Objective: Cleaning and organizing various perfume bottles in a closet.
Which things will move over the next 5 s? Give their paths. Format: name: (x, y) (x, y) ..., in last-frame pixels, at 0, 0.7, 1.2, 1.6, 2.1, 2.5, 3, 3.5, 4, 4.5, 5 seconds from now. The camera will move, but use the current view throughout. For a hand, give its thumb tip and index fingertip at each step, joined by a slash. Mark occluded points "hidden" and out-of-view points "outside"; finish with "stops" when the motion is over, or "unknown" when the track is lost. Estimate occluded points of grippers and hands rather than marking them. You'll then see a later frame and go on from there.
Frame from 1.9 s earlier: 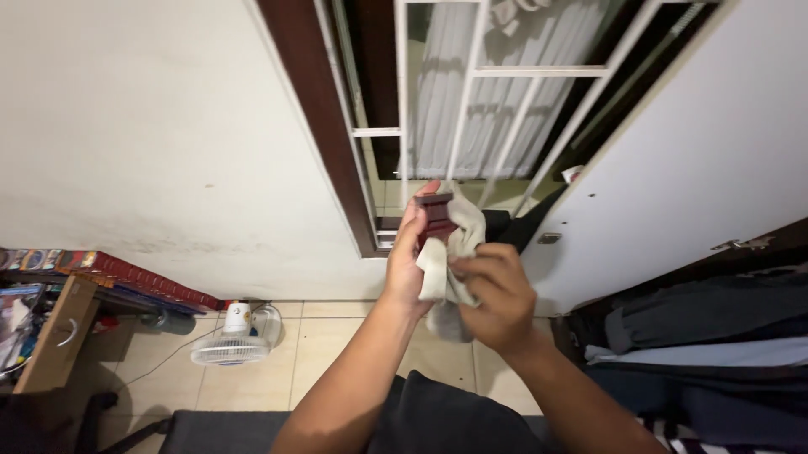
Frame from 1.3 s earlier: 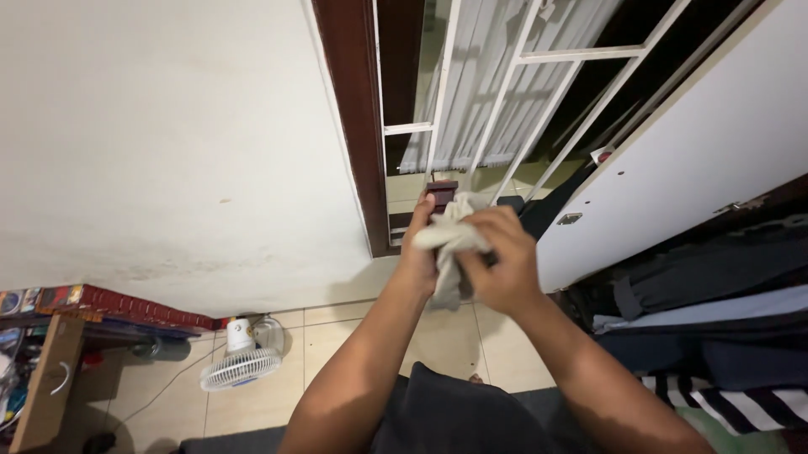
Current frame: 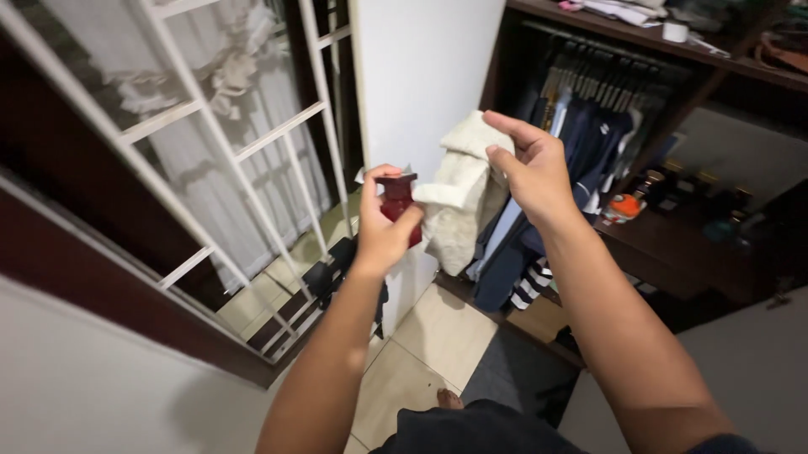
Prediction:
dark red perfume bottle: (400, 208) (435, 164) (458, 184) (430, 195) (403, 197) (404, 200) (367, 223) (285, 259) (167, 389) outside outside
white cleaning cloth: (460, 195) (443, 228) (472, 233) (444, 265) (437, 216) (450, 231) (417, 227) (320, 269) (201, 404) outside outside
left hand: (422, 207)/(400, 172) (446, 146)/(438, 131) (476, 192)/(466, 155) (446, 210)/(447, 170) (434, 213)/(406, 176) (429, 214)/(413, 179) (374, 214)/(350, 190) (258, 249)/(269, 228) (109, 410)/(143, 368) outside outside
right hand: (486, 149)/(484, 116) (462, 204)/(454, 202) (497, 165)/(485, 171) (463, 253)/(450, 248) (457, 200)/(466, 191) (465, 232)/(439, 207) (411, 214)/(414, 184) (309, 286)/(294, 257) (212, 422)/(178, 416) outside outside

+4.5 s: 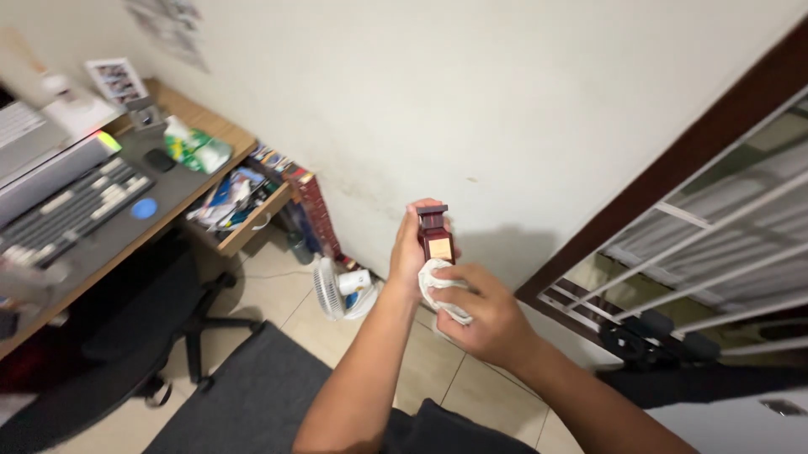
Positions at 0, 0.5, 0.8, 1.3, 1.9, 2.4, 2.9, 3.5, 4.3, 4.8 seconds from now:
dark red perfume bottle: (436, 237) (395, 263) (377, 276) (337, 295) (319, 280) (309, 289) (304, 298) (190, 381) outside outside
white cleaning cloth: (442, 290) (451, 316) (424, 315) (384, 336) (372, 336) (327, 353) (331, 341) (258, 421) outside outside
left hand: (408, 205)/(437, 206) (352, 234)/(387, 221) (343, 248)/(362, 224) (297, 291)/(330, 267) (282, 266)/(318, 254) (275, 268)/(310, 257) (292, 270)/(302, 267) (158, 368)/(177, 353) outside outside
right hand: (444, 307)/(440, 292) (435, 296)/(430, 276) (422, 299)/(427, 288) (379, 340)/(384, 326) (358, 346)/(348, 330) (322, 315)/(321, 300) (320, 312)/(322, 299) (245, 400)/(245, 387) outside outside

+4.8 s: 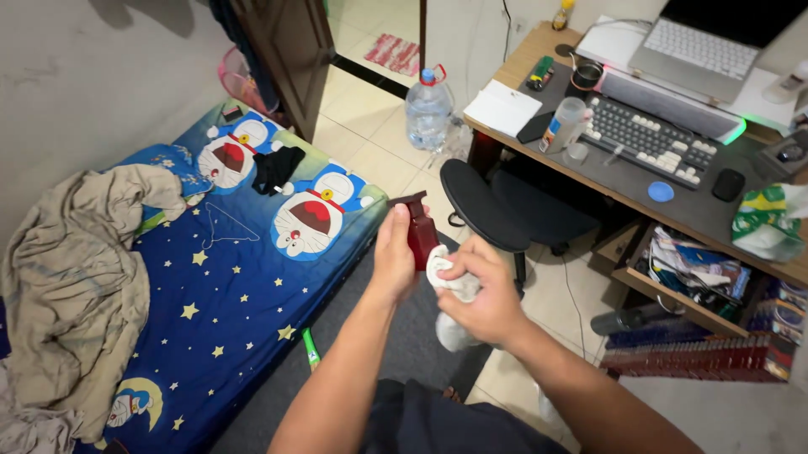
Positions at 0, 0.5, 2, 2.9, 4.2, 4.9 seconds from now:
dark red perfume bottle: (419, 231) (410, 235) (442, 245) (406, 259) (274, 289) (274, 330)
white cleaning cloth: (452, 290) (446, 298) (472, 325) (432, 276) (327, 327) (332, 358)
left hand: (398, 206)/(424, 209) (388, 212)/(421, 213) (443, 255)/(434, 243) (419, 264)/(409, 249) (236, 282)/(260, 262) (237, 335)/(257, 309)
right hand: (444, 286)/(453, 275) (427, 300)/(429, 281) (490, 247)/(486, 238) (439, 266)/(430, 248) (310, 308)/(301, 289) (307, 324)/(296, 314)

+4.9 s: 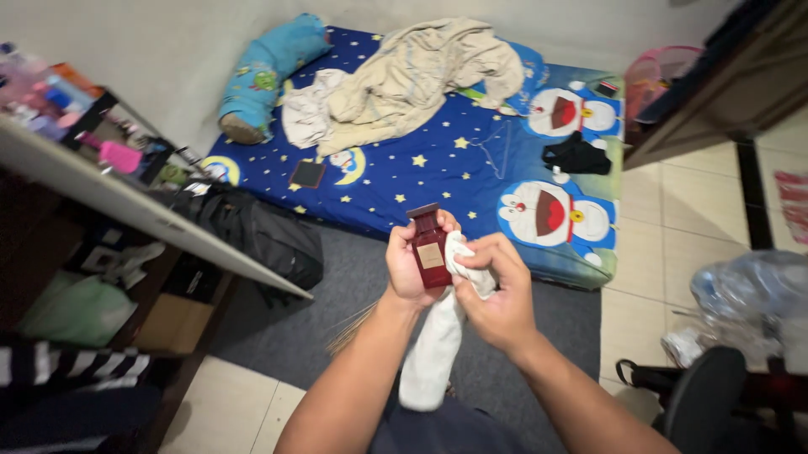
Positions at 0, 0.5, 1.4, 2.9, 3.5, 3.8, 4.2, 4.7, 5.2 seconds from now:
dark red perfume bottle: (431, 250) (369, 259) (85, 403) outside outside outside outside outside outside
white cleaning cloth: (442, 322) (420, 308) (178, 438) outside outside outside (18, 182) (18, 187) (24, 197)
left hand: (412, 223)/(440, 225) (339, 241)/(365, 224) (43, 403)/(79, 342) outside outside outside outside outside outside
right hand: (457, 281)/(460, 267) (407, 267)/(409, 258) (133, 393)/(161, 360) outside outside outside outside outside outside

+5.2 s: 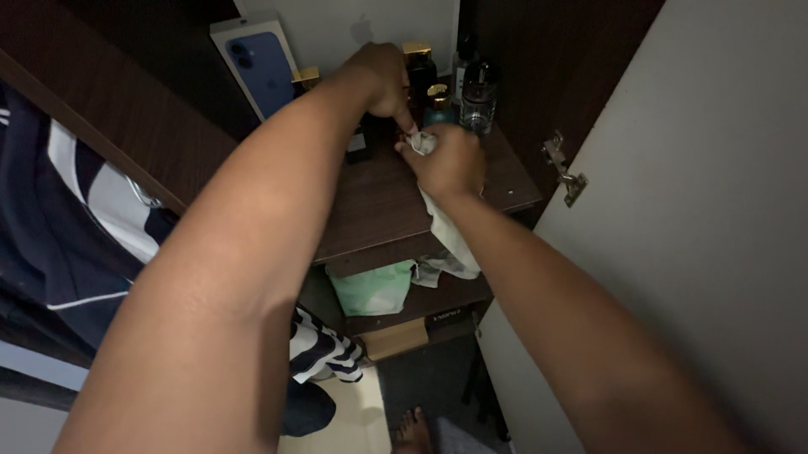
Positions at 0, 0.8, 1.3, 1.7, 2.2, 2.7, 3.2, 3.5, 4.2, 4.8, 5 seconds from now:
white cleaning cloth: (444, 214) (445, 221) (440, 222) (437, 217) (430, 213) (463, 309) hidden hidden hidden hidden hidden
black perfume bottle: (357, 141) (357, 141) (357, 141) (357, 141) (332, 134) (413, 233) outside outside hidden hidden hidden
left hand: (409, 137)/(397, 95) (413, 137)/(391, 93) (415, 138)/(386, 88) (411, 100)/(389, 53) (331, 145)/(315, 90) (428, 264)/(391, 182) outside unknown
right hand: (399, 148)/(426, 134) (399, 150)/(424, 139) (393, 150)/(416, 141) (389, 148)/(417, 126) (390, 146)/(421, 134) (516, 220)/(512, 216) unknown

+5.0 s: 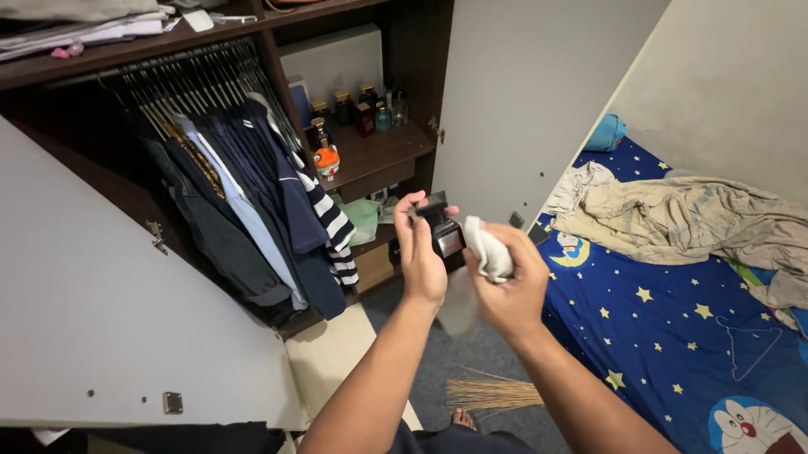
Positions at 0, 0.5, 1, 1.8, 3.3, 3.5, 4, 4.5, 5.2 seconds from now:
white cleaning cloth: (480, 259) (487, 256) (472, 242) (483, 257) (456, 293) (457, 299) (454, 299) (478, 256) (454, 272)
black perfume bottle: (441, 230) (460, 217) (447, 239) (455, 252) (441, 255) (445, 257) (438, 254) (429, 247) (428, 235)
left hand: (418, 216)/(423, 196) (471, 222)/(471, 207) (469, 240)/(453, 218) (471, 259)/(462, 235) (429, 236)/(441, 226) (424, 231)/(450, 225) (421, 227)/(426, 206) (412, 227)/(418, 210) (411, 219)/(412, 203)
right hand: (460, 256)/(477, 236) (469, 230)/(481, 222) (465, 245)/(458, 217) (474, 257)/(466, 234) (443, 279)/(460, 240) (455, 274)/(458, 243) (449, 273)/(451, 246) (462, 246)/(478, 233) (447, 266)/(448, 254)

